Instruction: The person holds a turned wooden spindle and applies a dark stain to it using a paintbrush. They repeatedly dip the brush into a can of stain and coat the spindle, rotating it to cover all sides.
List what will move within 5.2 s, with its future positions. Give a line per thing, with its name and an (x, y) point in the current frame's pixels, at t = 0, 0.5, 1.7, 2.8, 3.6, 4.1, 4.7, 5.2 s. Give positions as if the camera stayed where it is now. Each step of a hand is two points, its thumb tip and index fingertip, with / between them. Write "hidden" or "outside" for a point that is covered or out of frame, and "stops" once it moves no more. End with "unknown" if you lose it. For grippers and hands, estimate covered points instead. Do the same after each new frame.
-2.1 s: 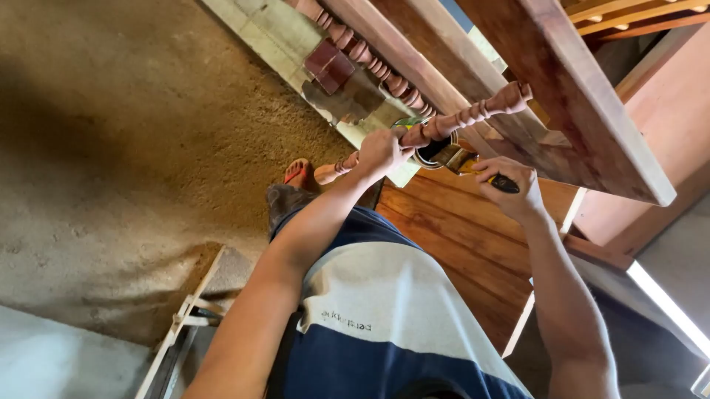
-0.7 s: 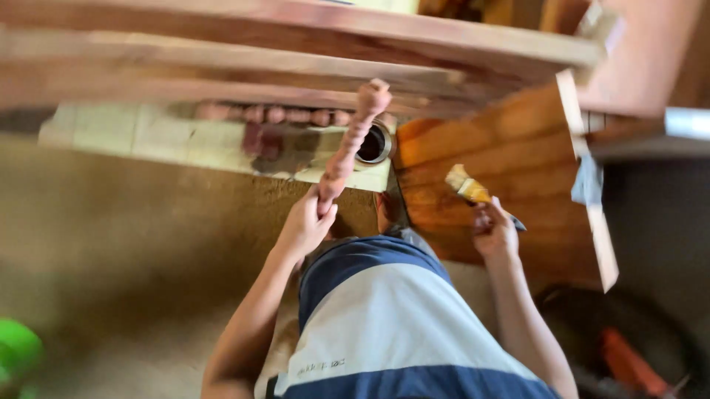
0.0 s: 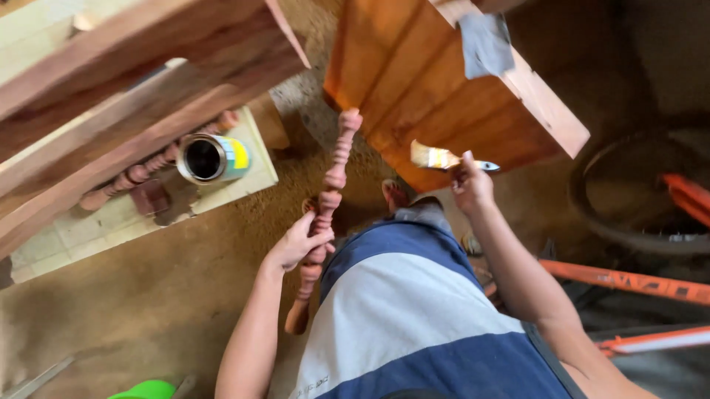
turned wooden spindle: (331, 197) (366, 216) (244, 232) (261, 227) (258, 233) (267, 232) stops
yellow-handled paintbrush: (453, 161) (494, 196) (382, 185) (302, 166) (275, 115) (259, 107) (287, 171) (303, 124)
left hand: (333, 233)/(329, 214) (354, 264)/(348, 259) (271, 283)/(277, 278) (280, 284)/(290, 282) (276, 288)/(264, 279) (279, 283)/(257, 274) (286, 281)/(270, 273) (288, 279)/(270, 272)
right hand: (466, 149)/(461, 161) (511, 191)/(501, 199) (392, 183)/(389, 174) (298, 176)/(293, 161) (274, 120)/(268, 116) (255, 111)/(252, 113) (293, 177)/(291, 179) (304, 131)/(304, 130)

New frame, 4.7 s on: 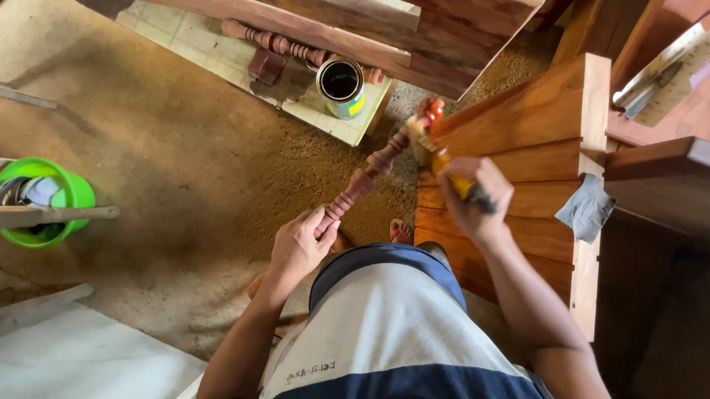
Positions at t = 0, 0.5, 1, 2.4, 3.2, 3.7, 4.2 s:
turned wooden spindle: (361, 183) (362, 184) (370, 184) (355, 150) (350, 158) stops
yellow-handled paintbrush: (446, 166) (495, 152) (456, 168) (460, 171) (448, 153) (427, 179) (428, 179)
left hand: (334, 227)/(328, 210) (340, 227)/(333, 210) (345, 225)/(338, 207) (351, 197)/(335, 180) (342, 205)/(344, 207) (337, 201)/(324, 194) (335, 194)/(319, 183)
right hand: (442, 173)/(445, 174) (488, 157)/(492, 156) (451, 169)/(453, 166) (458, 174)/(468, 166) (438, 158)/(450, 153) (422, 183)/(428, 181) (423, 184)/(430, 180)

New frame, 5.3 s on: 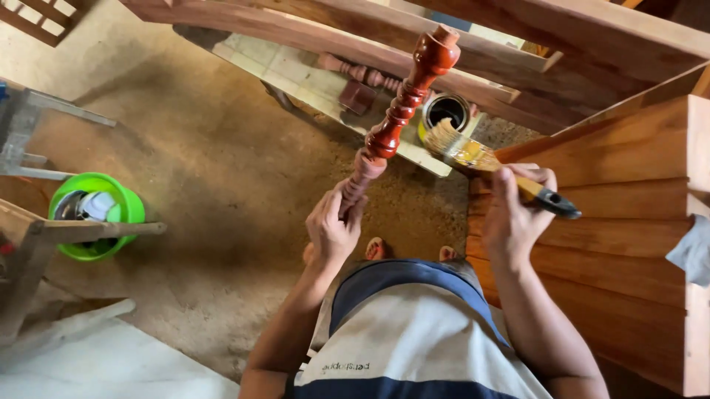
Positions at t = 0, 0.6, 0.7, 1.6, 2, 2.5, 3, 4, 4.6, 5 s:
turned wooden spindle: (372, 161) (369, 143) (370, 149) (396, 152) (405, 158) (416, 172) (412, 174) (408, 170) (416, 175) (414, 176)
yellow-handled paintbrush: (497, 168) (435, 189) (472, 170) (507, 153) (488, 168) (546, 145) (561, 136) (567, 139) (562, 132) (581, 136)
left hand: (364, 196)/(351, 182) (360, 187)/(360, 181) (366, 187)/(364, 179) (387, 187)/(383, 187) (398, 196)/(399, 196) (408, 205)/(396, 208) (407, 203)/(392, 202) (403, 202)/(392, 206) (408, 205)/(399, 211) (408, 209)/(395, 212)
right hand: (508, 169)/(522, 181) (431, 186)/(443, 189) (470, 161)/(477, 168) (514, 149)/(518, 157) (484, 167)/(501, 174) (562, 146)/(569, 161) (576, 139)/(582, 160) (579, 137)/(585, 154) (571, 128)/(573, 144) (595, 128)/(600, 149)

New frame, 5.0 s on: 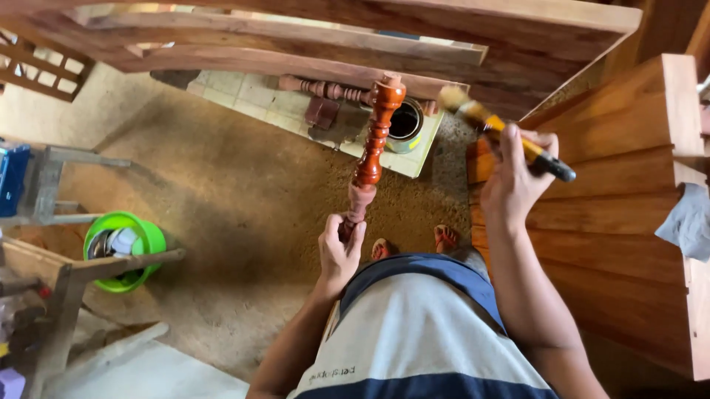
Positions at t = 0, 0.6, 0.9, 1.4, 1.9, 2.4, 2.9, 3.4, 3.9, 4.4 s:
turned wooden spindle: (363, 190) (364, 186) (358, 186) (354, 180) (351, 175) (354, 195) (344, 183) (341, 170) (341, 197) (341, 174)
yellow-handled paintbrush: (501, 133) (449, 163) (462, 151) (475, 157) (416, 195) (444, 179) (445, 187) (396, 212) (417, 193) (388, 223)
left hand: (361, 222)/(350, 226) (362, 216)/(352, 223) (358, 215)/(349, 220) (357, 217)/(356, 215) (363, 211)/(368, 211) (370, 219)/(370, 228) (358, 208)/(363, 206) (371, 218)/(368, 231) (371, 214)/(369, 234) (369, 227)/(374, 234)
right hand: (512, 124)/(523, 143) (447, 155)/(466, 170) (470, 147)/(481, 161) (476, 154)/(491, 161) (412, 194)/(426, 191) (441, 171)/(451, 181) (445, 181)/(460, 187) (389, 211)/(407, 208) (416, 188)/(428, 188) (382, 226)/(399, 219)

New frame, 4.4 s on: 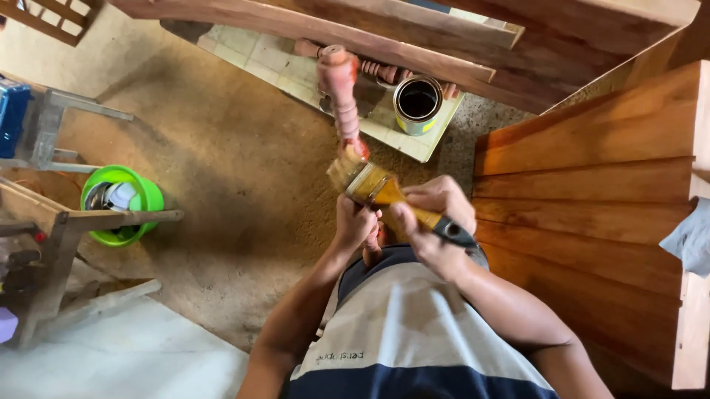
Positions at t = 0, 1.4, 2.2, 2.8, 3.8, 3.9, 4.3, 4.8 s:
turned wooden spindle: (353, 150) (347, 175) (352, 177) (327, 141) (350, 184) (345, 172) (334, 155) (344, 185)
yellow-handled paintbrush: (399, 203) (441, 155) (438, 146) (398, 195) (399, 241) (410, 219) (408, 195) (441, 168)
left hand: (374, 207)/(379, 215) (376, 202)/(379, 226) (381, 206)/(376, 225) (378, 220)/(365, 232) (365, 180)/(363, 212) (374, 202)/(364, 222) (380, 222)/(364, 234) (375, 215)/(366, 222)
right hand: (394, 204)/(411, 200) (443, 150)/(453, 156) (437, 138)/(453, 145) (385, 198)/(406, 189) (394, 247)/(405, 236) (410, 213)/(421, 207) (405, 188)/(418, 199) (439, 162)/(450, 163)

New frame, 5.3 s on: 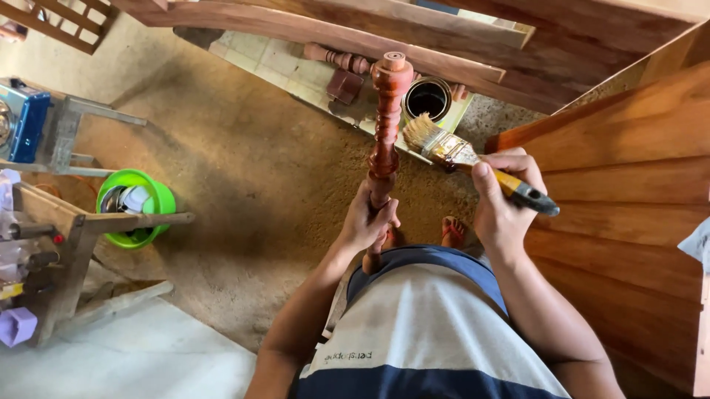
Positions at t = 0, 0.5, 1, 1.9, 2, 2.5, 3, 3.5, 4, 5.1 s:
turned wooden spindle: (382, 175) (377, 140) (383, 145) (373, 170) (376, 148) (372, 163) (371, 178) stops
yellow-handled paintbrush: (477, 165) (431, 198) (434, 200) (489, 164) (421, 202) (464, 182) (417, 175) (423, 165) (434, 157) (450, 151)
left hand: (394, 204)/(386, 196) (390, 200)/(381, 202) (394, 197)/(384, 194) (391, 186)/(380, 181) (393, 200)/(383, 180) (383, 184)/(387, 186) (381, 189)/(378, 196) (385, 192)/(381, 201) (387, 196)/(383, 208) (388, 190)/(385, 214)
right hand: (480, 159)/(488, 162) (425, 199)/(443, 194) (436, 196)/(446, 202) (496, 157)/(505, 172) (423, 201)/(440, 205) (460, 181)/(469, 181) (407, 176)/(429, 170) (417, 165)/(433, 159) (431, 150)/(443, 154) (449, 140)/(453, 151)

